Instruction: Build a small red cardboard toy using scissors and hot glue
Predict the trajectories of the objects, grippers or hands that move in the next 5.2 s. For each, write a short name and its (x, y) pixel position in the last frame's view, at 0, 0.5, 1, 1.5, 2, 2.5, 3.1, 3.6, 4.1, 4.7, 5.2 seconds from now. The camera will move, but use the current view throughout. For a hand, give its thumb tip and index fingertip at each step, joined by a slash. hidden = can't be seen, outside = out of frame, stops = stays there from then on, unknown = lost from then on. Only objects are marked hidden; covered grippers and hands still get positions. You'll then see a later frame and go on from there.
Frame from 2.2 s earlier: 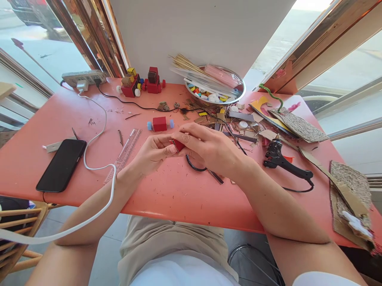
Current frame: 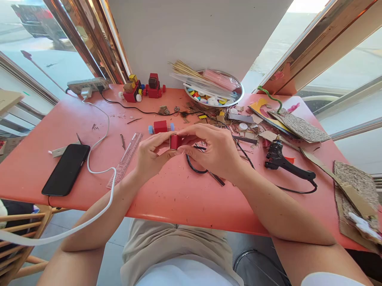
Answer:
folded red cardboard piece: (174, 141) (178, 144) (185, 139) (181, 141) (169, 135) (163, 133) (169, 138) (168, 138) (168, 138) (170, 140) (173, 142)
small brown cardboard square: hidden (173, 143) (171, 139) (168, 150) (164, 158) stops
black-handled scissors: (195, 161) (195, 161) (195, 161) (195, 161) (192, 154) (191, 153) (184, 159) (184, 161) (184, 161) (185, 161) (186, 164)
left hand: (187, 152)/(181, 138) (187, 156)/(180, 140) (172, 140)/(173, 134) (184, 148)/(179, 145) (172, 132)/(166, 133) (167, 127)/(160, 131) (173, 131)/(164, 135) (174, 134)/(164, 138) (170, 133)/(162, 135) (174, 134)/(163, 140) (179, 139)/(164, 145)
right hand: (173, 144)/(172, 141) (168, 145)/(182, 143) (188, 136)/(190, 140) (172, 138)/(185, 137) (196, 159)/(198, 160) (180, 161)/(191, 160) (178, 168)/(180, 164) (178, 168)/(181, 164) (178, 168)/(181, 168) (178, 167)/(182, 165) (175, 166)/(179, 172)

